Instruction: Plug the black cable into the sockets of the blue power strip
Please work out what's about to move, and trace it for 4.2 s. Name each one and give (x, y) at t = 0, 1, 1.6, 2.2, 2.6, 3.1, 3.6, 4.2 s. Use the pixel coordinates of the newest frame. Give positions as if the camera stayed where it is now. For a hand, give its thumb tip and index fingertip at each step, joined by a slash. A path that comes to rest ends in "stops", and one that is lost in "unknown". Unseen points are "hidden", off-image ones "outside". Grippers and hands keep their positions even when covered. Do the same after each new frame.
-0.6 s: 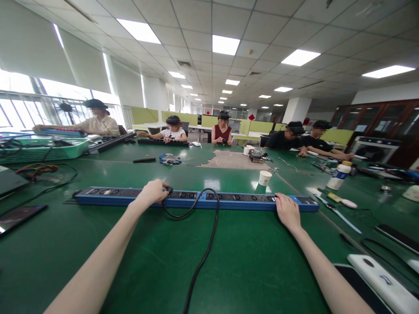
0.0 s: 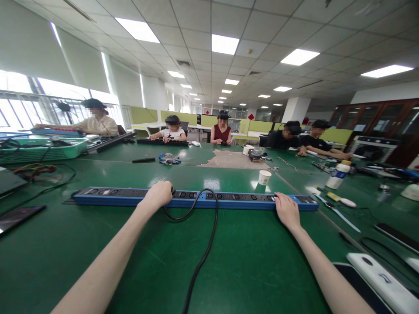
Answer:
black power cable with plug: (217, 206) (218, 206) (218, 206) (224, 201) (251, 215) (254, 222) (257, 225) (259, 225)
left hand: (169, 193)/(171, 194) (173, 192)/(172, 190) (174, 193)/(172, 190) (180, 174)/(177, 169) (201, 190)/(202, 189) (201, 193)/(202, 193) (205, 195)/(203, 197) (205, 184)/(203, 180)
right hand: (279, 199)/(275, 194) (279, 199)/(275, 194) (269, 193)/(267, 192) (219, 219)/(218, 221) (235, 260)/(247, 265) (258, 191)/(255, 195) (265, 196)/(261, 194) (265, 197)/(261, 194)

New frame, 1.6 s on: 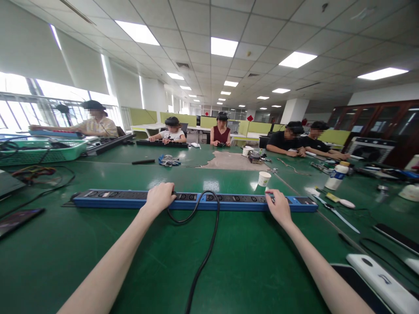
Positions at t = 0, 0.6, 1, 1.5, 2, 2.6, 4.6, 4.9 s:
black power cable with plug: (218, 208) (225, 203) (252, 217) (254, 223) (257, 227) (260, 227) hidden (275, 261)
left hand: (175, 195)/(172, 192) (181, 176)/(177, 171) (202, 192)/(202, 191) (202, 195)/(202, 195) (206, 197)/(204, 198) (205, 186)/(203, 182) unknown
right hand: (269, 195)/(267, 193) (219, 221)/(218, 223) (236, 262)/(248, 268) (259, 192)/(256, 196) (265, 198)/(261, 196) stops

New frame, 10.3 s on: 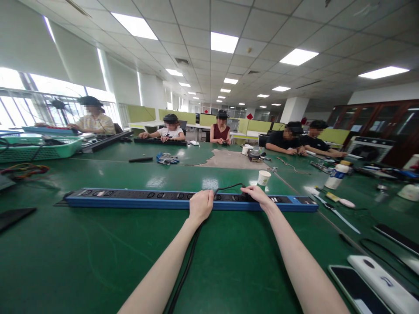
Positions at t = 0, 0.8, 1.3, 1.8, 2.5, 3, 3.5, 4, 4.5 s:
black power cable with plug: (196, 235) (217, 226) (219, 229) (220, 228) (220, 227) (221, 226) stops
right hand: (240, 188)/(243, 193) (273, 185)/(277, 192) (281, 193)/(268, 189) (276, 193)/(268, 195) (270, 192)/(267, 187) (268, 192)/(265, 190) (269, 196)/(267, 194) (265, 200)/(266, 200) (264, 197)/(264, 196)

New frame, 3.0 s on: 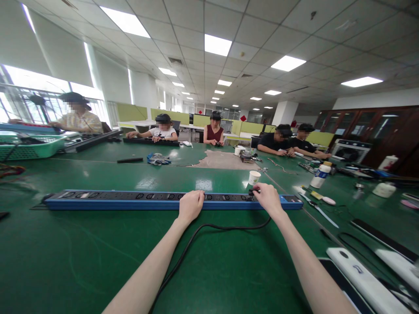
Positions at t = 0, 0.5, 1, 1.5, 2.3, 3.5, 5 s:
black power cable with plug: (211, 225) (214, 225) (213, 224) (214, 225) (226, 231) hidden (235, 230)
right hand: (256, 191)/(254, 189) (258, 194)/(256, 193) (253, 198)/(254, 199) (252, 196)/(253, 195) (278, 193)/(277, 192) unknown

